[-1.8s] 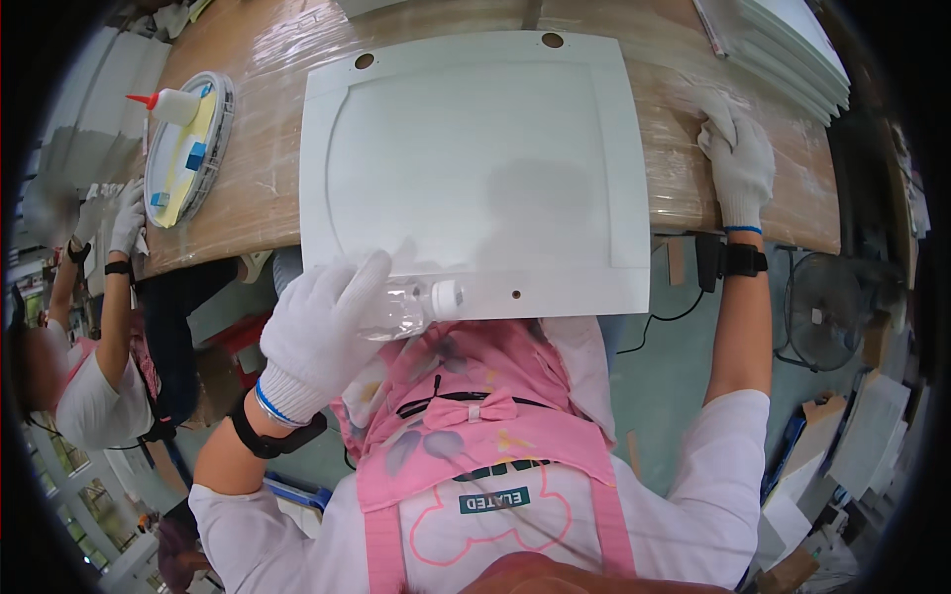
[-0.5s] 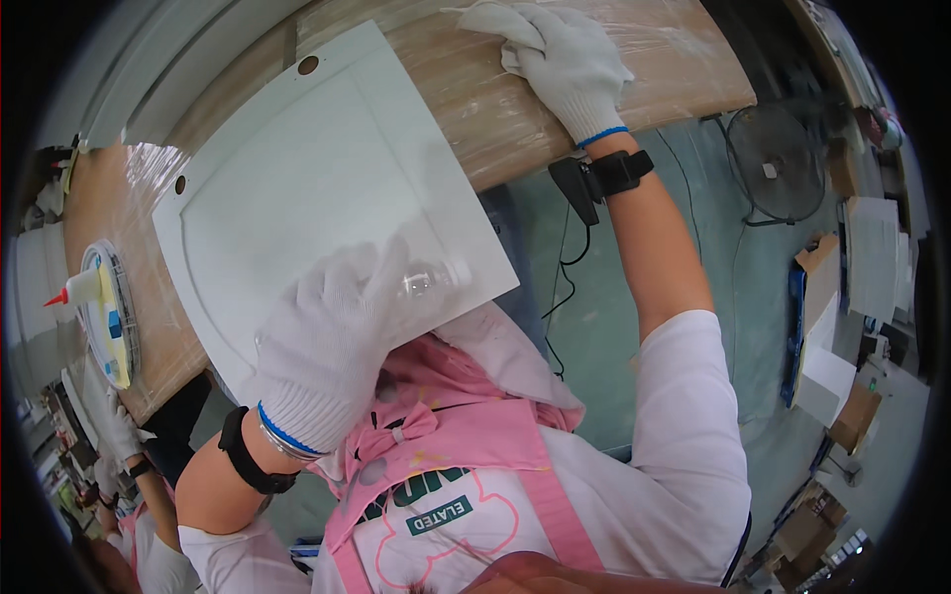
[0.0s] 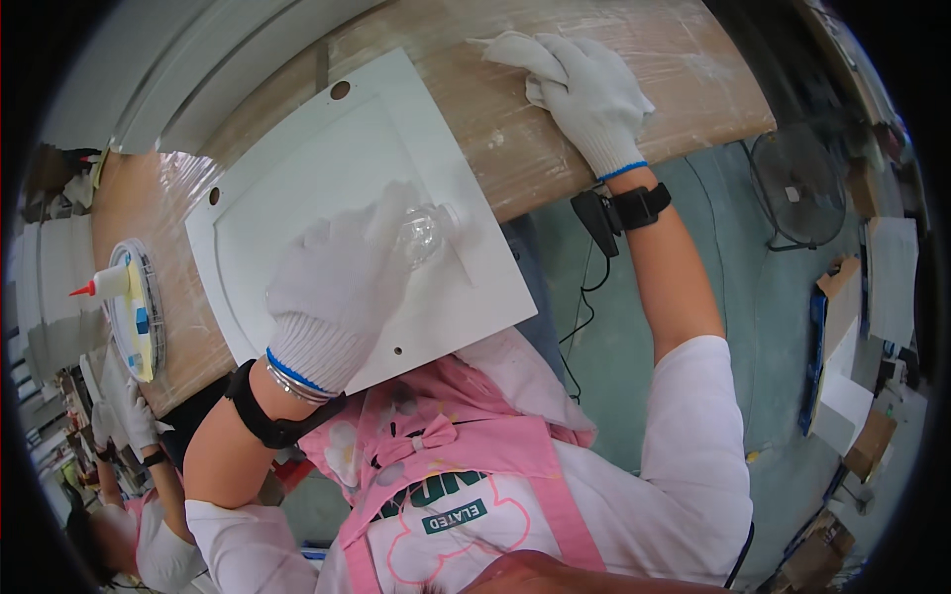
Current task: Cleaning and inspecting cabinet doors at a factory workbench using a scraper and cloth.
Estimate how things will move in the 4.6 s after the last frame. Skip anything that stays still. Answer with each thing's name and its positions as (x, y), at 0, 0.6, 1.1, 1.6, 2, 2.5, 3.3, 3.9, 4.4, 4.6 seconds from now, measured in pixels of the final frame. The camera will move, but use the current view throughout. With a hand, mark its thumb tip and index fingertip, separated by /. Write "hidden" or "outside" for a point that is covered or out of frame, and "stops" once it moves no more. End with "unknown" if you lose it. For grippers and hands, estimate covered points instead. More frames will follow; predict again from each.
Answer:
white cabinet door with hinge holes: (354, 223) (354, 223) (354, 223) (354, 223) (354, 223) (355, 205) (375, 180) (385, 173) (380, 171) (378, 171)
clear plastic bottle with white cap: (421, 235) (355, 99) (328, 177) (130, 266) (138, 269) stops
white wiping cloth: (528, 59) (521, 63) (538, 50) (532, 73) (613, 121) (324, 362) (376, 291) (319, 329) (309, 325) (272, 285)
left hand: (382, 268)/(394, 189) (331, 137)/(327, 86) (320, 200)/(314, 151) (148, 246)/(125, 252) (186, 350)/(182, 336) (263, 366)/(286, 342) (282, 365)/(311, 335) (314, 371)/(324, 327) stops
right hand: (538, 73)/(543, 44) (538, 74)/(543, 43) (554, 69)/(551, 29) (555, 74)/(539, 49) (601, 105)/(591, 83) (365, 376)/(317, 357) (386, 323)/(379, 300) (326, 325)/(318, 311) (312, 320)/(305, 303) (285, 302)/(279, 284)

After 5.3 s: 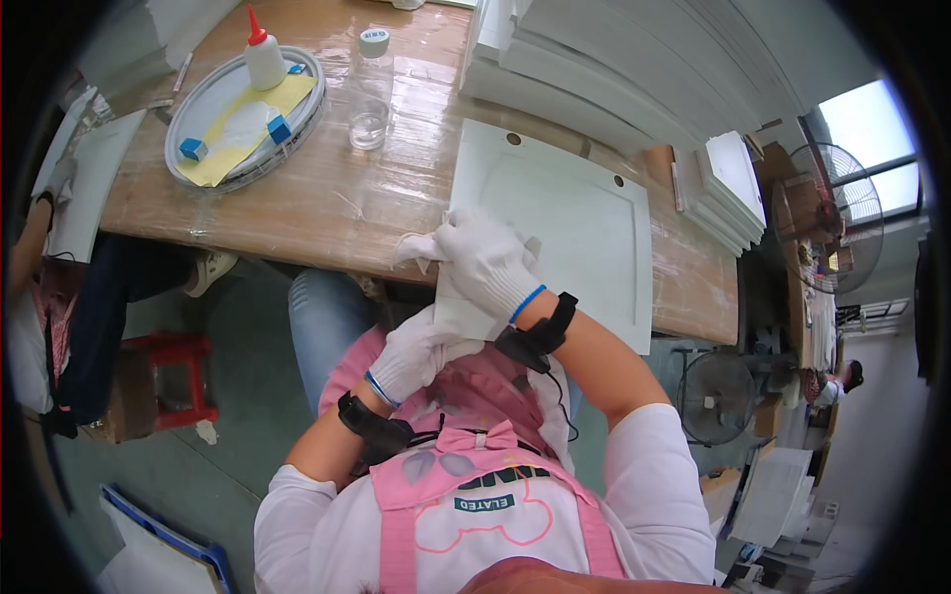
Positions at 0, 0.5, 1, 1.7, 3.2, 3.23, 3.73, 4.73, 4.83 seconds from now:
white cabinet door with hinge holes: (550, 238) (555, 237) (558, 242) (527, 260) (528, 267) (527, 267) (533, 266) stops
white wiping cloth: (423, 249) (414, 290) (502, 322) (614, 323) (579, 177) (561, 169) (615, 193) (435, 140) (428, 156)
left hand: (454, 326)/(469, 305) (454, 321)/(466, 298) (424, 289)/(456, 291) (402, 228)/(374, 188) (431, 247)/(426, 191) (431, 248)/(427, 191) (433, 250)/(428, 194) (446, 261)/(440, 225) (443, 260)/(439, 227)
right hand: (442, 268)/(415, 263) (438, 291)/(424, 278) (521, 346)/(518, 332) (624, 337)/(634, 321) (584, 199)/(572, 175) (573, 195)/(558, 170) (617, 202)/(615, 186) (442, 157)/(432, 140) (437, 170)/(428, 155)

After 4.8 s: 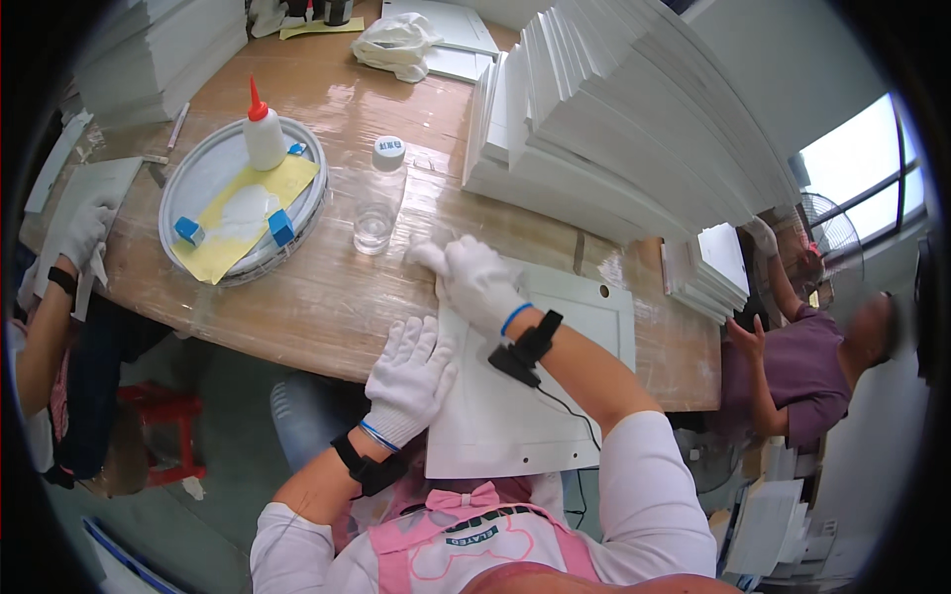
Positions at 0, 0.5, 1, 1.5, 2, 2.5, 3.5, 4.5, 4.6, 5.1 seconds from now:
white cabinet door with hinge holes: (535, 371) (531, 365) (529, 372) (519, 370) (513, 367) (513, 352) (510, 355) (517, 359) stops
white wiping cloth: (431, 260) (422, 298) (426, 254) (459, 280) (456, 285) (438, 413) (525, 417) (673, 393) (677, 389) (645, 354)
left hand: (447, 371)/(443, 337) (444, 369)/(442, 340) (439, 369)/(438, 339) (432, 367)/(432, 336) (424, 363)/(424, 334) (414, 361)/(415, 333) (419, 356)/(417, 327) (420, 364)/(416, 333) (415, 380)/(414, 352) (377, 405)/(377, 389)
right hand: (440, 276)/(430, 258) (443, 287)/(425, 266) (437, 267)/(445, 258) (479, 296)/(468, 266) (474, 294)/(473, 281) (458, 408)/(450, 389) (539, 439)/(535, 410) (680, 403)/(689, 387) (683, 400)/(692, 384) (657, 353)/(664, 340)

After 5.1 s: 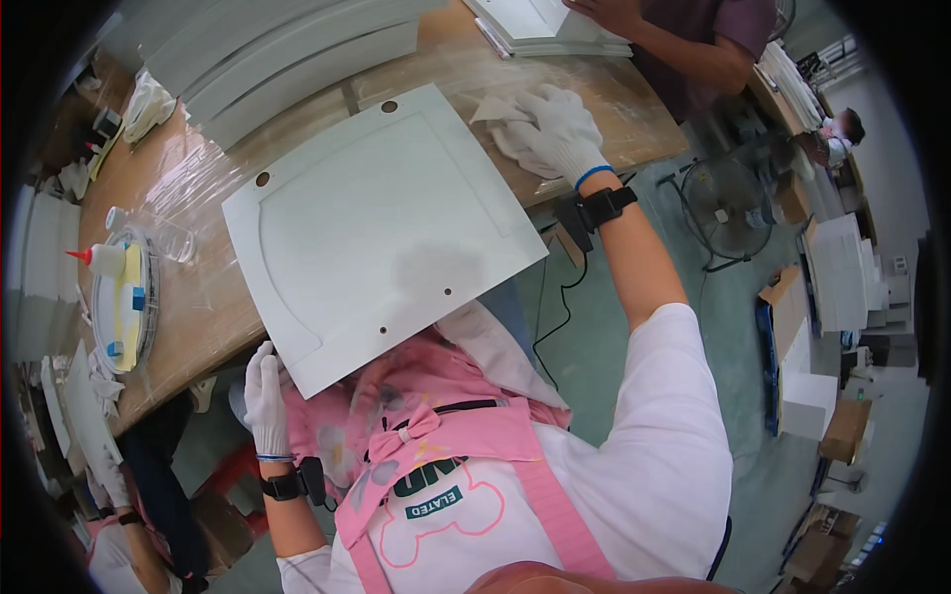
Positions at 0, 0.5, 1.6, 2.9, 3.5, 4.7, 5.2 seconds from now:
white cabinet door with hinge holes: (379, 235) (376, 226) (479, 240) outside stops
left hand: (265, 358)/(270, 343) (284, 338)/(290, 323) (282, 324)/(309, 299) (244, 343)/(251, 330) (226, 342)/(248, 329) (221, 378)/(237, 355) (209, 393)/(225, 367)
right hand: (522, 121)/(522, 101) (545, 219)/(538, 228) (631, 255)/(594, 246) (556, 25)/(552, 30) (494, 63)/(503, 70) unknown

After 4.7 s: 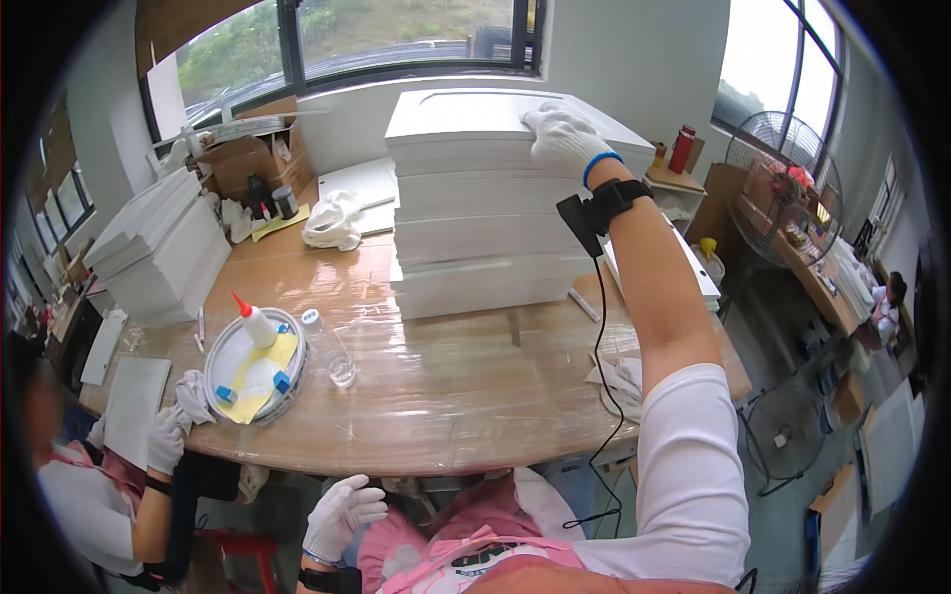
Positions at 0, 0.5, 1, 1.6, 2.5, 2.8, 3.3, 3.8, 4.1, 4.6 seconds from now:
white cabinet door with arched panel: (498, 113) (502, 137) (525, 408) (484, 455) stops
thin metal scraper: (514, 328) (514, 328) (514, 328) (514, 328) (514, 328) (515, 324) (509, 326) (453, 395) (451, 394) (421, 399)
left hand: (339, 487)/(360, 478) (328, 492)/(351, 482) (372, 510)/(421, 490) (387, 527)/(395, 504) (403, 526)/(407, 511) (408, 537)/(410, 518) (395, 516)/(408, 503) (396, 500)/(404, 487) (403, 512)/(390, 487) (395, 503)/(407, 495)
right hand: (549, 140)/(530, 120) (604, 166)/(574, 133) (586, 471)/(557, 442) (618, 387)/(615, 365) (521, 339)/(530, 336) (509, 327)/(523, 326) (511, 329)/(515, 323) (476, 400)/(466, 393) (474, 397)/(462, 389) (448, 403)/(433, 396)

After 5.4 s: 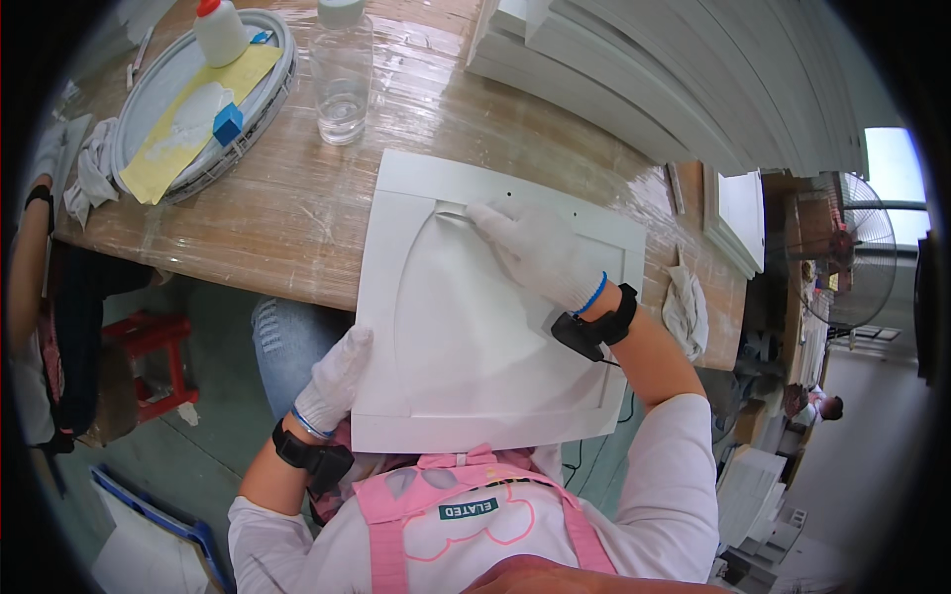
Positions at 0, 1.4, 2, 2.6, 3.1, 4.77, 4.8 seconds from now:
thin metal scraper: (453, 217) (464, 207) (461, 206) (494, 212) (517, 213) (455, 209) (452, 213)
left hand: (363, 339)/(390, 324) (362, 339)/(382, 326) (357, 329)/(382, 322) (364, 353)/(362, 324) (342, 360)/(352, 341) (355, 360)/(367, 349) (356, 361)/(367, 349)
right hand: (495, 232)/(475, 213) (497, 229)/(480, 209) (499, 228)/(477, 207) (526, 237)/(508, 210) (546, 244)/(532, 216) (483, 238)/(473, 220) (480, 241)/(471, 224)

